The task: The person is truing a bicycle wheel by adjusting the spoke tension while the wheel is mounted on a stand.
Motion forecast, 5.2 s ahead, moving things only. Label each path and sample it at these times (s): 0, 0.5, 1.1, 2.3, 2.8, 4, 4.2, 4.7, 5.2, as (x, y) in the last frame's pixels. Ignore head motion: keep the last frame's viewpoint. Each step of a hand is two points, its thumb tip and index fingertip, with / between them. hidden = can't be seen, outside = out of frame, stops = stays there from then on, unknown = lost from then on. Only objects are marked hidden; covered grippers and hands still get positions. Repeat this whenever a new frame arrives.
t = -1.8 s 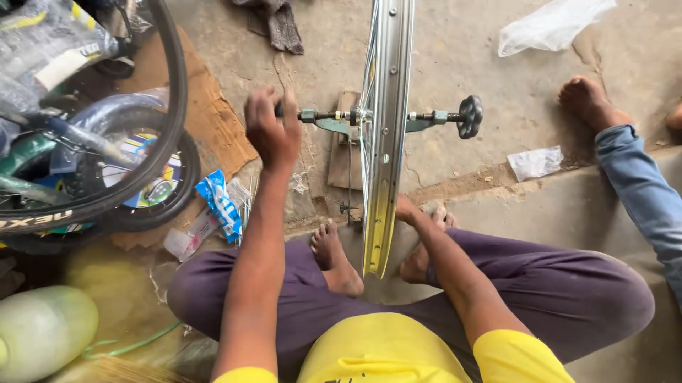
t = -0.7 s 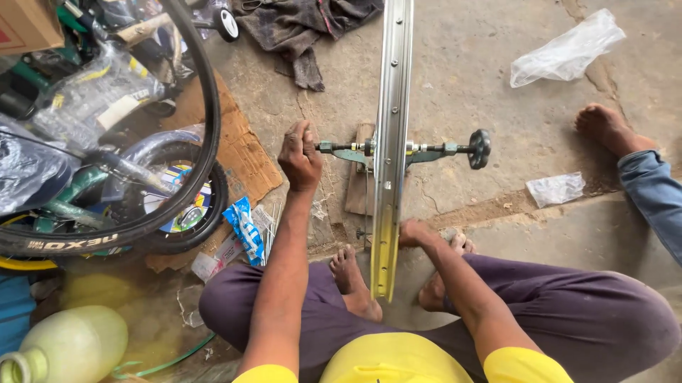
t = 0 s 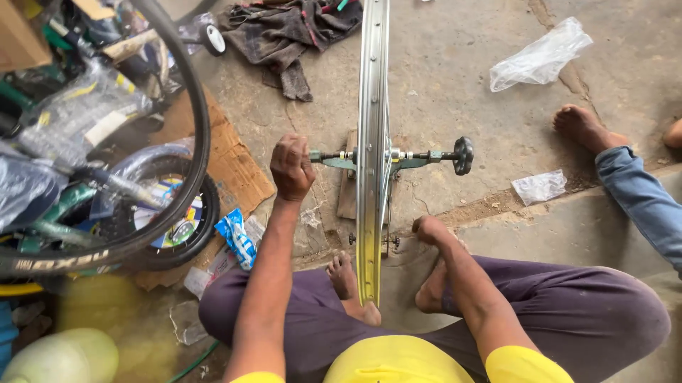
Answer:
silver spoked bicycle wheel: (372, 155) (372, 155) (372, 155) (372, 155) (385, 178) (377, 141) (382, 141) stops
small metal spoke wrench: hidden (486, 121) (476, 124) (474, 97) (481, 116) (423, 192) (425, 194) (411, 195) (406, 192)
dark lobed truing stand knob: (290, 156) (296, 143) (305, 142) (297, 133) (297, 140) stops
dark lobed truing stand knob: (462, 155) (467, 146) (475, 151) (462, 139) (465, 159) (465, 150) stops
left hand: (305, 142)/(305, 136) (319, 125)/(316, 123) (330, 126)/(323, 125) (319, 101)/(310, 109) (355, 113)/(371, 102) (360, 268)/(358, 263) (360, 266)/(357, 264) (360, 267)/(360, 262) (363, 268)/(361, 255)
right hand: (417, 238)/(412, 231) (461, 138)/(465, 125) (445, 155)/(457, 149) (450, 121)/(450, 123) (455, 130)/(458, 134) (421, 189)/(421, 186) (422, 192)/(423, 188) (413, 192)/(410, 184) (400, 195)/(397, 191)

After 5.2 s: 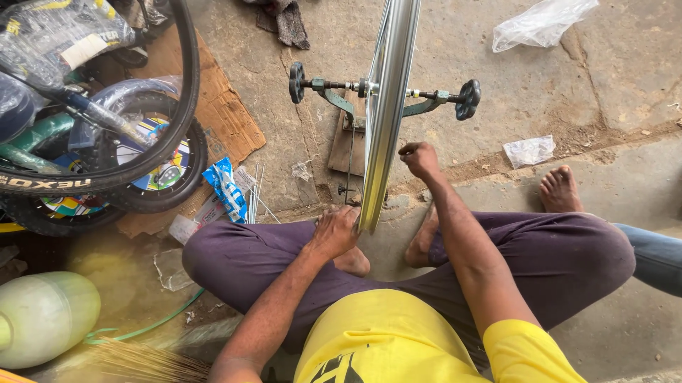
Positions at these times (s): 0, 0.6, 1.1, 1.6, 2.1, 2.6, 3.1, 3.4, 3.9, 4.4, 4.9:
silver spoked bicycle wheel: (388, 91) (389, 92) (386, 93) (384, 93) (383, 92) (388, 89) (385, 96) (378, 98) (368, 85) (358, 86) (361, 85)
small metal spoke wrench: (405, 152) (398, 153) (393, 154) (391, 154) (390, 154) (389, 155) (391, 156) (391, 156) (383, 190) (375, 191) (383, 186)
left hand: (360, 221)/(359, 210) (359, 232)/(357, 220) (362, 232)/(356, 224) (365, 233)/(355, 226) (366, 234)/(357, 235) (374, 223)/(364, 207) (365, 237)/(355, 235) (360, 239)/(349, 236) (369, 169)/(369, 176) (362, 171)/(361, 169) (382, 194)/(366, 187)
right hand: (399, 155)/(396, 152) (392, 148)/(392, 148) (386, 153)/(386, 148) (385, 153)/(387, 151) (383, 152)/(387, 153) (383, 154)/(388, 154) (383, 154)/(388, 154) (387, 154)/(390, 152) (386, 187)/(386, 179) (375, 187)/(373, 182) (383, 179)/(380, 177)

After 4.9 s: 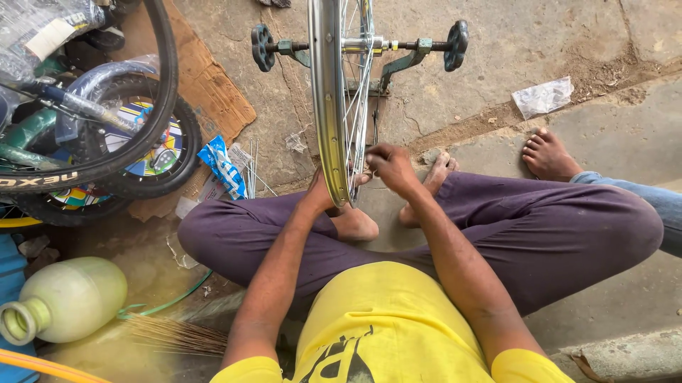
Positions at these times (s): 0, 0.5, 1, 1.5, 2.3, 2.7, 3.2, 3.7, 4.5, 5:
silver spoked bicycle wheel: (336, 53) (338, 49) (349, 51) (359, 50) (355, 41) (354, 42) (351, 48) (349, 47) (338, 44) (345, 47)
left hand: (366, 175)/(351, 167) (357, 179)/(362, 167) (349, 187)/(365, 177) (377, 188)/(367, 170) (360, 129)/(360, 127) (363, 120)/(360, 136) (369, 164)/(356, 161) (365, 166)/(356, 166) (355, 159)/(355, 156) (365, 165)/(350, 168)

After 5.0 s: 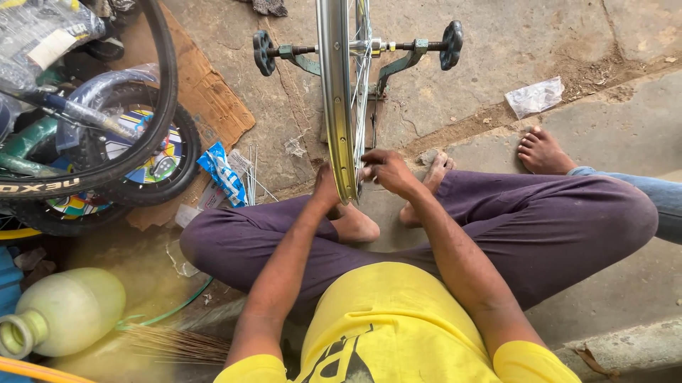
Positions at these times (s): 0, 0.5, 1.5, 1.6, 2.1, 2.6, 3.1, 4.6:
silver spoked bicycle wheel: (341, 53) (349, 55) (342, 56) (341, 53) (341, 50) (339, 53) (340, 54) (352, 62)
left hand: (364, 168)/(349, 171) (370, 172)/(355, 171) (356, 171)/(353, 169) (353, 167)/(352, 162) (358, 144)/(359, 135) (355, 163)/(353, 161) (357, 161)/(354, 168) (375, 179)/(365, 175)
right hand: (369, 165)/(360, 159) (365, 150)/(360, 150) (365, 180)/(364, 172) (366, 178)/(363, 170) (382, 157)/(376, 140) (358, 168)/(359, 165) (362, 169)/(357, 168) (368, 155)/(365, 152)

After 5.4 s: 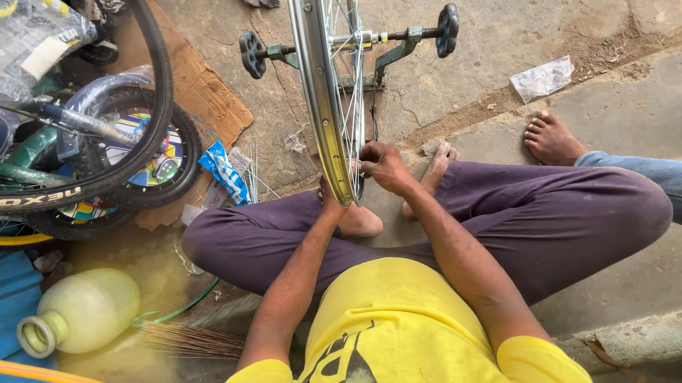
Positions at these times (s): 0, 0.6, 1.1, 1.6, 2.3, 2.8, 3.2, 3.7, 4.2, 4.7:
silver spoked bicycle wheel: (326, 48) (325, 51) (331, 52) (336, 49) (345, 50) (329, 57) (333, 58) (340, 59) (338, 74) (348, 79)
small metal spoke wrench: (359, 164) (358, 165) (361, 161) (365, 155) (373, 150) (378, 147) (393, 140) (385, 134) (387, 143) (372, 181)
left hand: (352, 165)/(347, 168) (351, 170)/(346, 176) (342, 177)/(359, 175) (374, 182)/(364, 167) (357, 175)/(359, 172) (269, 21)/outside (299, 168)/(326, 158) (334, 122)/(336, 124) (330, 114)/(335, 122) (336, 124)/(336, 124)
right hand: (359, 164)/(359, 158) (357, 165)/(356, 164) (361, 157)/(357, 152) (364, 152)/(358, 147) (369, 179)/(365, 167) (379, 148)/(376, 136) (394, 139)/(396, 128) (385, 136)/(387, 124) (389, 144)/(391, 131) (376, 185)/(370, 171)

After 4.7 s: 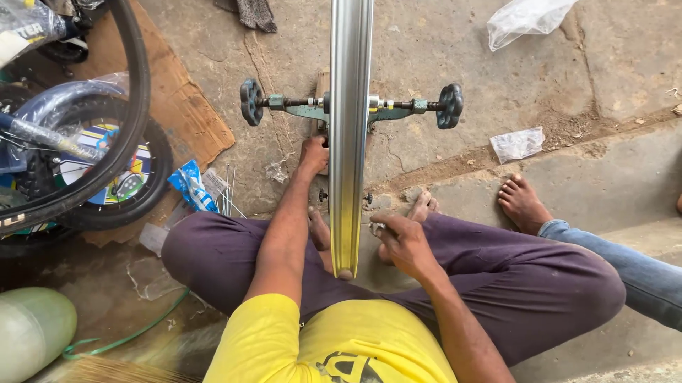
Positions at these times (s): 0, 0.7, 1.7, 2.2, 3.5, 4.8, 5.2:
silver spoked bicycle wheel: (350, 104) (353, 105) (352, 106) (356, 107) (353, 104) (346, 84) (341, 84)
small metal spoke wrench: (377, 228) (369, 234) hidden hidden (365, 258) (367, 206) (367, 210)
left hand: (331, 148)/(331, 147) (331, 149)/(332, 151) (331, 149)/(332, 150) (335, 148)/(333, 151) (332, 143)/(335, 147) (347, 204)/(346, 202) (361, 198)/(358, 195)
right hand: (381, 232)/(375, 217) (371, 248)/(364, 239) (351, 277)/(362, 257) (353, 273)/(359, 257) (353, 282)/(360, 267) (368, 207)/(366, 195) (368, 215)/(366, 203)

